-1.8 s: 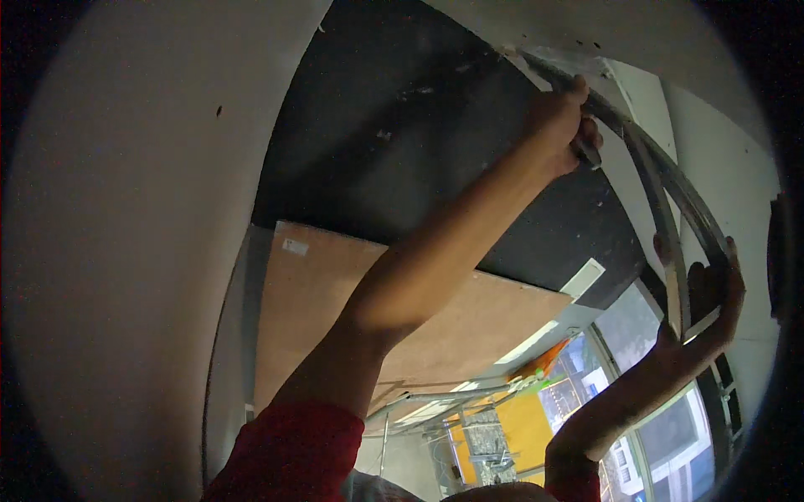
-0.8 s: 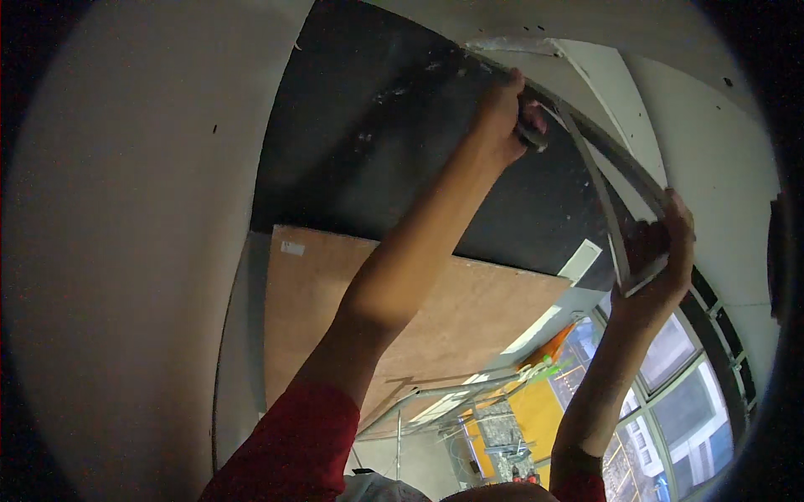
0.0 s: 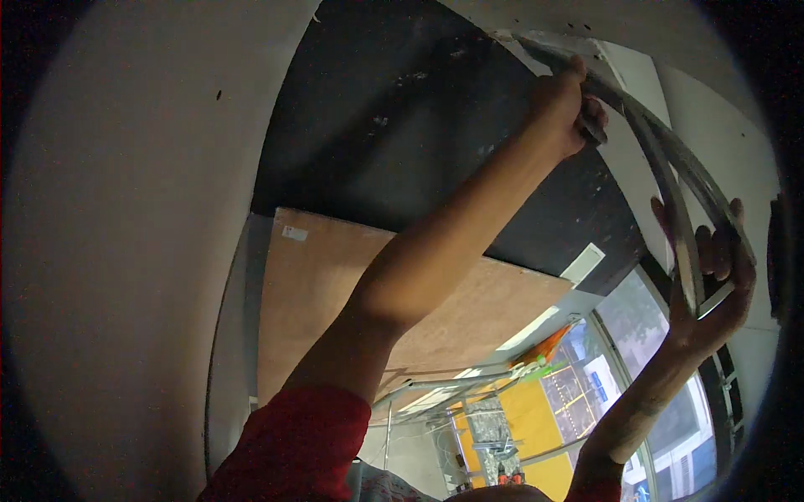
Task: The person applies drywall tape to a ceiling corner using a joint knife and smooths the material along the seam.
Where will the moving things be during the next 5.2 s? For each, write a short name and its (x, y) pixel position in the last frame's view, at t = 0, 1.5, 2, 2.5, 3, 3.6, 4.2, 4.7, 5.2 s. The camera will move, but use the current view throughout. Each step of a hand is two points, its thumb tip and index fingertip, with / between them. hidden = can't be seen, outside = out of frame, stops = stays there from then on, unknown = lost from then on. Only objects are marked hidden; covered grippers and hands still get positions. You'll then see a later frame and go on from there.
triangular metal stud frame: (658, 151) (619, 130) (630, 126) (614, 115) (618, 116) (654, 148) (659, 133) (656, 126) (616, 109)
gray utility knife: (588, 123) (552, 121) (562, 112) (546, 109) (554, 105) (576, 131) (580, 115) (584, 113) (550, 98)
left hand: (576, 58)/(586, 76) (537, 54)/(557, 68) (549, 45)/(571, 65) (527, 39)/(549, 56) (543, 51)/(562, 63) (567, 64)/(578, 82) (568, 50)/(584, 66) (571, 51)/(584, 63) (536, 42)/(557, 57)
right hand: (740, 249)/(724, 198) (682, 231)/(698, 198) (698, 215)/(706, 182) (656, 192)/(688, 151) (674, 180)/(688, 151) (716, 253)/(729, 226) (721, 226)/(744, 197) (738, 239)/(747, 205) (689, 188)/(703, 159)

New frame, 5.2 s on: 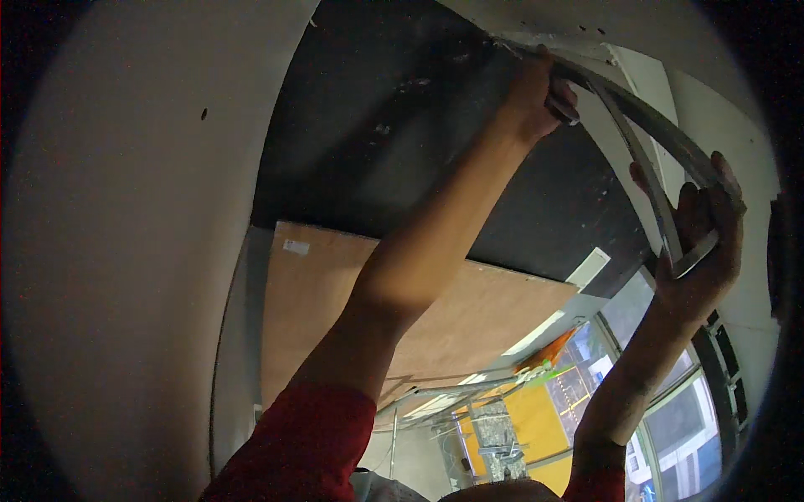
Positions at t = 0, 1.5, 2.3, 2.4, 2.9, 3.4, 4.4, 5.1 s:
triangular metal stud frame: (631, 119) (632, 121) (610, 177) (595, 176) (581, 180) (580, 162) (586, 168) (585, 198)
gray utility knife: (560, 107) (555, 104) (559, 142) (549, 141) hidden hidden hidden hidden
left hand: (546, 48)/(567, 63) (553, 44)/(563, 53) (557, 80)/(575, 96) (544, 76)/(562, 89) (530, 59)/(542, 65) (521, 44)/(537, 48) (534, 53)/(541, 53) (529, 78)/(533, 80)
right hand: (704, 206)/(718, 173) (712, 167)/(701, 134) (656, 282)/(656, 235) (637, 277)/(640, 233) (610, 268)/(620, 225) (627, 197)/(631, 180) (635, 229)/(638, 206) (623, 264)/(631, 237)

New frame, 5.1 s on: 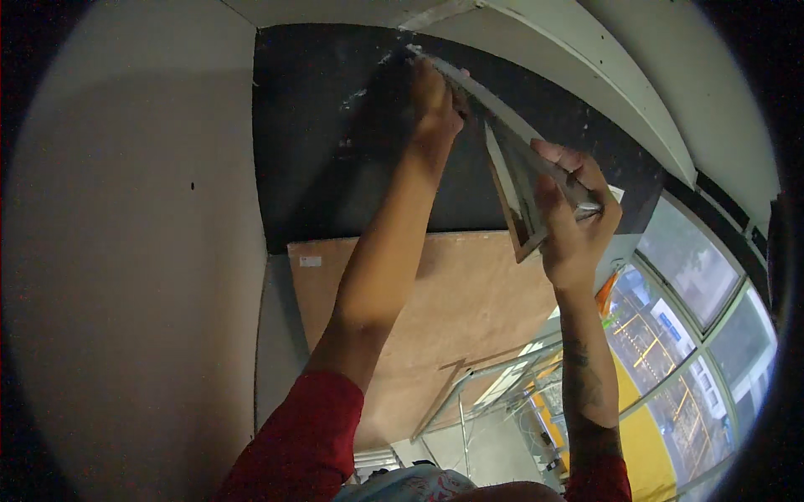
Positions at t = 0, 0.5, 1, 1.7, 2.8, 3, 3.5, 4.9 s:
triangular metal stud frame: (509, 136) (507, 209) (464, 408) (481, 439) (618, 135) (645, 124) (657, 107) (635, 73)
gray utility knife: hidden (452, 174) hidden hidden (431, 253) (520, 149) (551, 112) (552, 92)
left hand: (429, 54)/(440, 52) (436, 131)/(470, 141) (374, 443)/(372, 445) (391, 455)/(388, 449) (438, 262)/(438, 270) (499, 81)/(524, 99) (539, 17)/(561, 46) (520, 6)/(542, 24)
right hand: (542, 178)/(546, 150) (543, 313)/(588, 242) (515, 434)/(506, 437) (476, 439)/(476, 439) (718, 284)/(713, 287) (754, 255)/(739, 243) unknown

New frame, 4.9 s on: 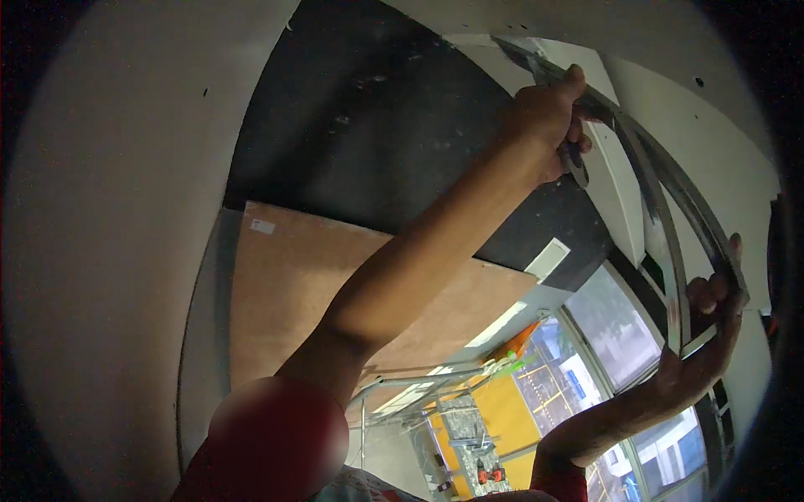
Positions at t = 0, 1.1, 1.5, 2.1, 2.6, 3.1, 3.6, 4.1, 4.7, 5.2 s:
triangular metal stud frame: (648, 163) (651, 147) (648, 142) (646, 142) (623, 133) (596, 102) (559, 82) (572, 95) (571, 108) (579, 102)
gray utility knife: (567, 148) (561, 132) (556, 126) (559, 132) (541, 125) (528, 105) (511, 91) (515, 98) (515, 115) (522, 107)
left hand: (576, 72)/(585, 93) (562, 54)/(578, 78) (557, 50)/(572, 75) (553, 51)/(565, 69) (531, 49)/(543, 64) (512, 38)/(524, 51) (490, 30)/(510, 47) (501, 40)/(515, 56) (493, 41)/(509, 58) (506, 42)/(521, 57)
right hand: (701, 323)/(732, 258) (744, 267)/(729, 211) (736, 254)/(727, 200) (718, 226)/(715, 183) (677, 197)/(686, 163) (616, 154)/(645, 132) (583, 132)/(614, 109) (619, 155)/(636, 129) (598, 161)/(629, 136) (632, 170)/(655, 145)

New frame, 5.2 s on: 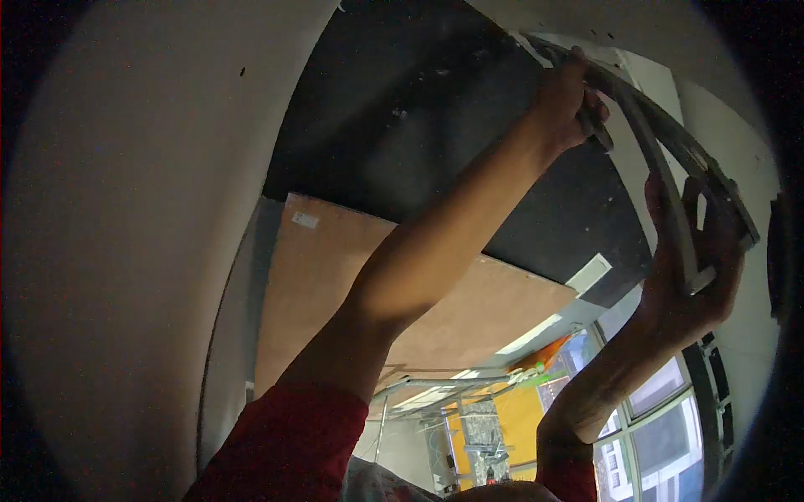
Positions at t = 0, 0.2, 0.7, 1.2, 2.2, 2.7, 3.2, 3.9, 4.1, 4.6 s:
triangular metal stud frame: (656, 128) (635, 116) (627, 118) (614, 121) (733, 236) (748, 246) (742, 245) (730, 214) (727, 204) (720, 202)
gray utility knife: (592, 123) (585, 109) (576, 112) (564, 107) (647, 202) (665, 212) (661, 212) (634, 169) (631, 158) (623, 154)
left hand: (578, 50)/(593, 69) (572, 47)/(589, 69) (551, 45)/(570, 63) (554, 53)/(562, 61) (687, 129)/(680, 153) (701, 131)/(702, 170) (695, 134)/(693, 159) (660, 96)/(661, 119) (650, 88)/(654, 110) (646, 90)/(645, 103)
right hand: (707, 216)/(728, 191) (672, 194)/(694, 171) (686, 195)/(688, 164) (627, 179)/(661, 156) unknown

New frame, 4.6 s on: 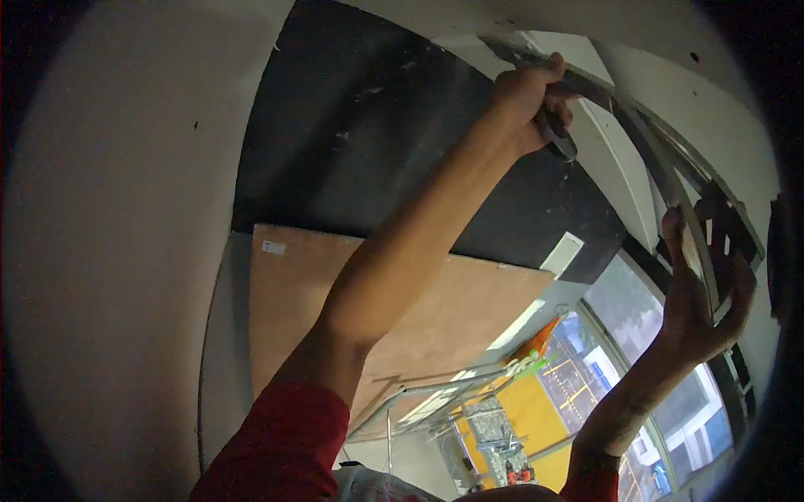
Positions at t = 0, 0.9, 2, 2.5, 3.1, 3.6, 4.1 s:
triangular metal stud frame: (656, 144) (615, 113) (395, 463) (368, 495) outside outside outside
gray utility knife: (551, 127) (522, 113) hidden hidden hidden (385, 161) (415, 51)
left hand: (562, 61)/(565, 72) (514, 51)/(525, 58) (280, 467)/(274, 463) (322, 444)/(313, 443) (271, 465)/(269, 459) (399, 124)/(401, 124) (431, 56)/(435, 44)
right hand: (741, 266)/(736, 209) (699, 188)/(692, 145) (405, 469)/(409, 464) (376, 494)/(376, 487) outside outside outside

